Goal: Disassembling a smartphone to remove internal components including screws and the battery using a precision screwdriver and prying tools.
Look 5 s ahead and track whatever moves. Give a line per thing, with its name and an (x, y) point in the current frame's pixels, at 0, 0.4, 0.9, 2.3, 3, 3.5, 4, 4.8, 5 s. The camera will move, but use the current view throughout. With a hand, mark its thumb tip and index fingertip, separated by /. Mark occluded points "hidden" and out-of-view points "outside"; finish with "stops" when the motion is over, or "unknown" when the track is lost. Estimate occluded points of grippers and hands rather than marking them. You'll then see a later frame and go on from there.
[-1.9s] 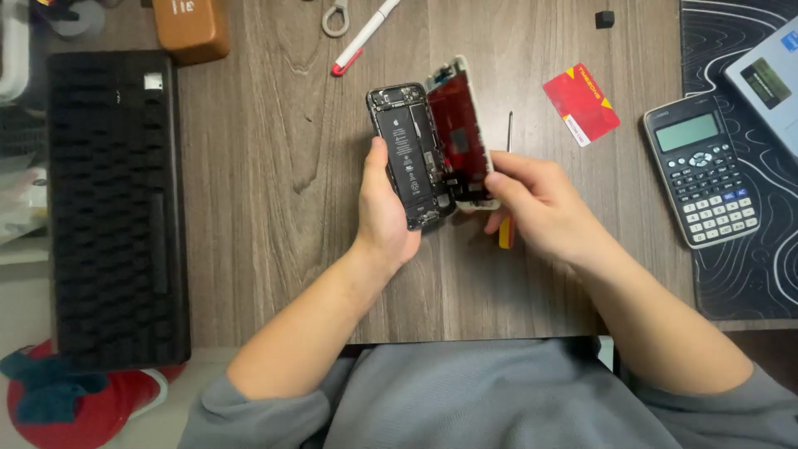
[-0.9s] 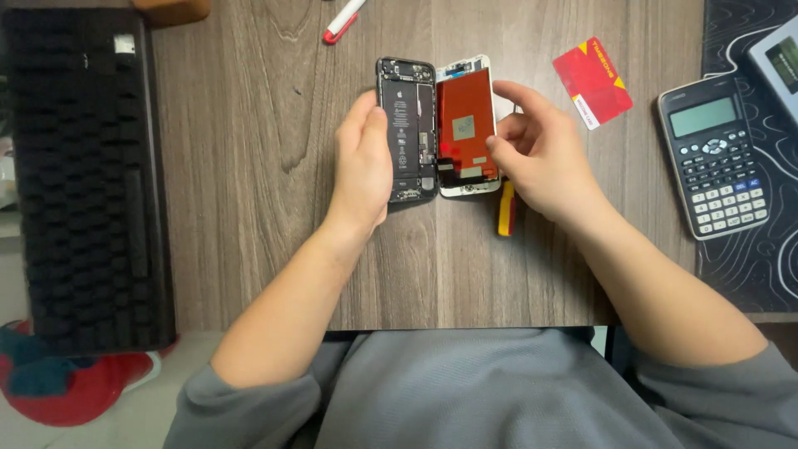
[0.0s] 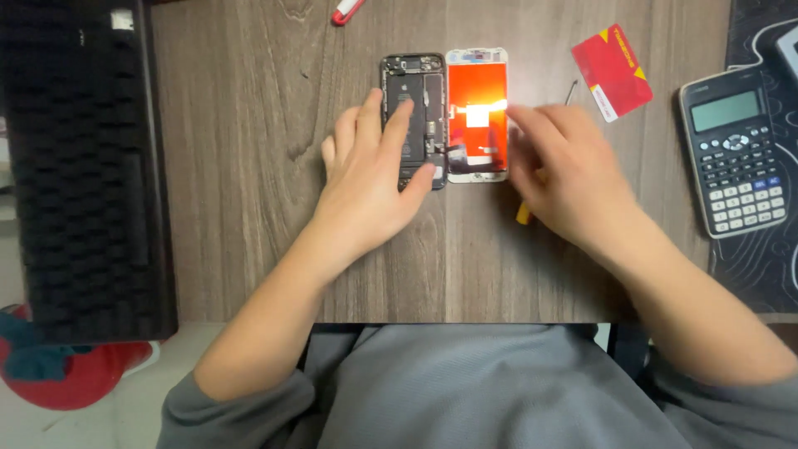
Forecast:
black smartphone body with battery: (415, 121) (411, 135) (419, 142) (431, 155) stops
yellow and red screwdriver: (545, 156) (522, 163) (554, 160) (487, 197) (473, 219) (474, 219) (493, 188) (479, 217) (479, 219)
left hand: (427, 165)/(405, 103) (447, 112)/(463, 61) (451, 113)/(457, 77) (454, 203)/(447, 126) (454, 203)/(447, 127) (454, 199)/(448, 130) stops
right hand: (520, 154)/(511, 116) (548, 203)/(520, 191) (551, 209)/(539, 199) (509, 252)/(498, 242) (492, 273)/(488, 263) (489, 268)/(483, 262) (525, 233)/(512, 231) (497, 271)/(490, 256) (496, 273)/(490, 257)

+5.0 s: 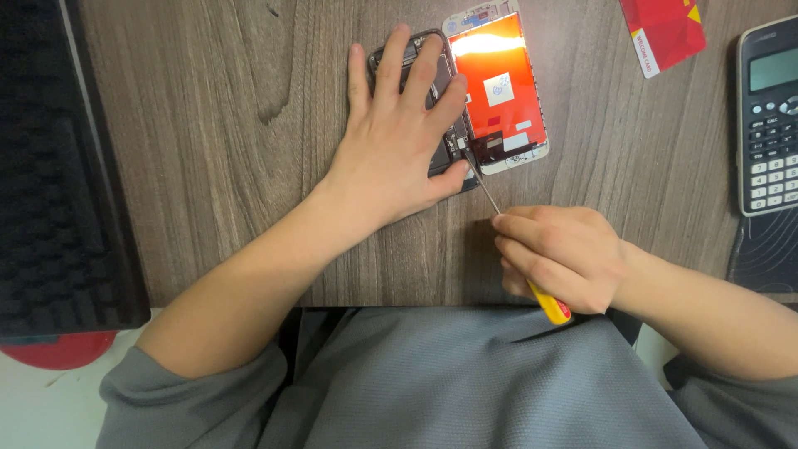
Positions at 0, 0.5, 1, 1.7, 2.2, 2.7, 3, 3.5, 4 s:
white phone screen with red backing: (497, 86) (497, 86) (497, 86) (497, 86) (505, 86) (527, 79) (528, 72) (534, 76) (534, 108)
yellow and red screwdriver: (510, 232) (508, 234) (516, 228) (536, 220) (531, 211) (552, 206) (561, 182) (668, 86) (739, 85)
left hand: (462, 170)/(458, 88) (462, 170)/(456, 88) (461, 162)/(458, 90) (440, 169)/(444, 80) (462, 153)/(457, 80) (464, 154)/(465, 58) (422, 151)/(416, 50) (471, 140)/(530, 61) (550, 83)/(580, 83)
right hand: (509, 265)/(501, 243) (508, 261)/(501, 247) (517, 266)/(508, 240) (537, 240)/(522, 225) (527, 227)/(518, 217) (547, 217)/(537, 207) (556, 190)/(541, 182) (595, 116)/(607, 116) (660, 106)/(663, 112)

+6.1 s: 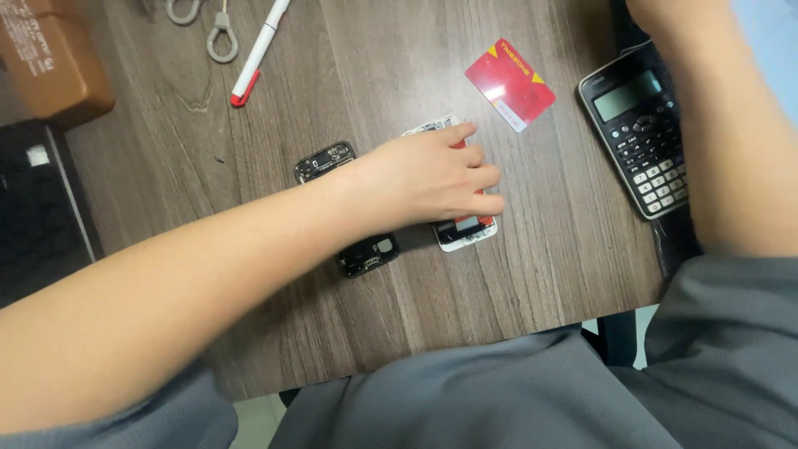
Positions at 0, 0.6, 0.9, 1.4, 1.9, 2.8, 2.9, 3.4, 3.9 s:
black smartphone body with battery: (345, 208) (345, 208) (347, 202) (354, 215) (408, 240) stops
yellow and red screwdriver: hidden (683, 20) (619, 70) (489, 88) (483, 143) (452, 155) (451, 156) (453, 158) (447, 162)
left hand: (461, 197)/(480, 200) (413, 207)/(480, 149) (331, 190)/(298, 131) (352, 282)/(343, 168) (398, 260)/(388, 177) (397, 264)/(387, 182) stops

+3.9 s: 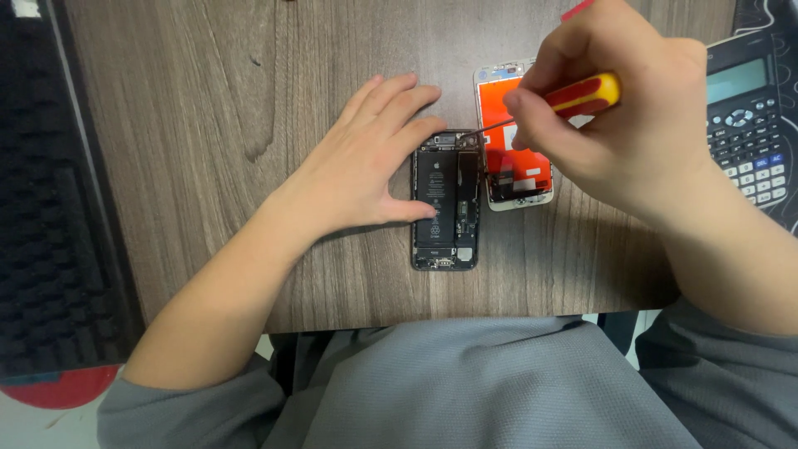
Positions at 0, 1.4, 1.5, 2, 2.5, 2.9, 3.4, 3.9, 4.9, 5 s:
black smartphone body with battery: (445, 200) (455, 225) (455, 225) (455, 225) (455, 225) (447, 205) stops
yellow and red screwdriver: (536, 111) (504, 113) (511, 116) (517, 121) (525, 112) (526, 113) (513, 112) stops
left hand: (429, 220)/(442, 127) (524, 424)/(565, 412) (524, 429)/(573, 410) (468, 318)/(527, 262) (463, 305)/(523, 208) (420, 216)/(424, 130) (415, 239)/(428, 127) (414, 241)/(427, 128) (416, 240)/(425, 128) (418, 236)/(415, 130)
right hand: (519, 86)/(548, 82) (473, 87)/(493, 84) (491, 84)/(513, 93) (511, 100)/(506, 89) (521, 91)/(507, 82) (508, 114)/(502, 115) (491, 85)/(549, 95) (506, 120)/(472, 89) (489, 119)/(475, 69) (505, 89)/(501, 77)

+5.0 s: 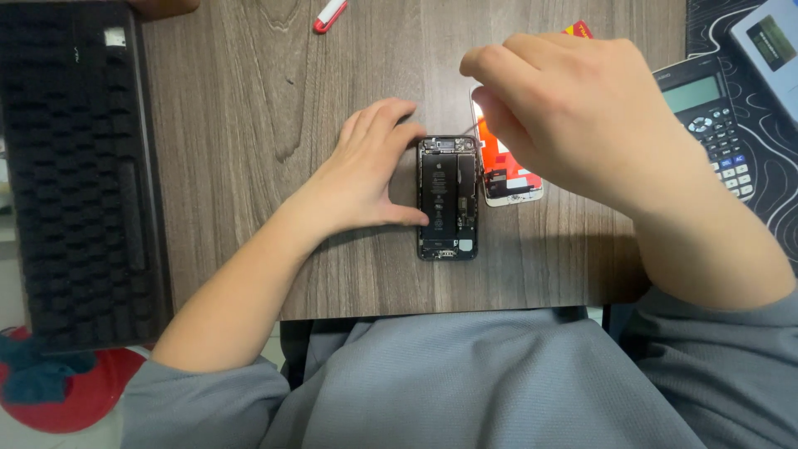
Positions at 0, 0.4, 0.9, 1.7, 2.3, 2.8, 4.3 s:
yellow and red screwdriver: (501, 109) (477, 109) (477, 109) (467, 108) (471, 109) (470, 118) (464, 111)
right hand: (491, 87)/(487, 76) (478, 76)/(465, 74) (473, 79)/(463, 74) (448, 80)/(472, 91) (467, 96)/(465, 96) (470, 109)/(461, 106) (489, 96)/(455, 92)

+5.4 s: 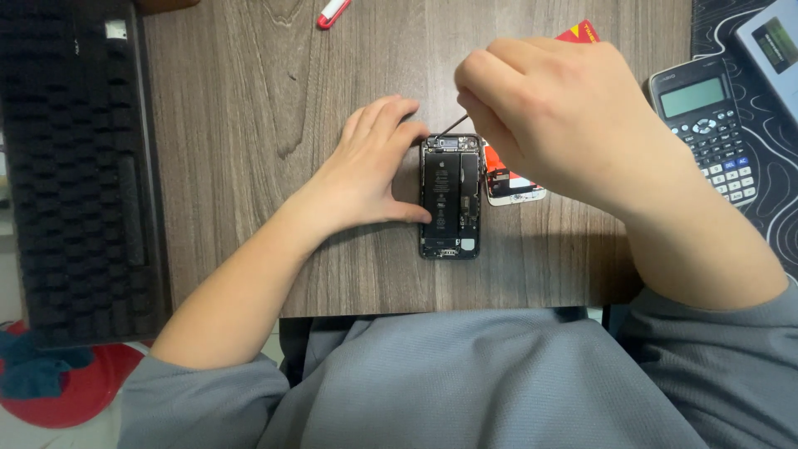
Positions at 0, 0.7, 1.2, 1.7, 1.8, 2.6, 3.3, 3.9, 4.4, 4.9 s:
yellow and red screwdriver: (483, 106) (485, 106) (526, 99) (521, 105) (541, 100) (648, 182) (584, 217) (533, 189) (539, 183) (525, 181)
left hand: (426, 226)/(425, 135) (427, 224)/(424, 135) (428, 224)/(425, 132) (428, 225)/(424, 133) (428, 224)/(425, 130) (438, 227)/(442, 130) (443, 248)/(460, 149) stops
right hand: (473, 79)/(502, 98) (486, 94)/(484, 93) (539, 71)/(535, 79) (529, 80)/(534, 88) (550, 70)/(553, 84) (682, 178)/(688, 153) (637, 201)/(629, 203) (548, 160)/(560, 171) (556, 149)/(571, 165) (515, 150)/(536, 168)

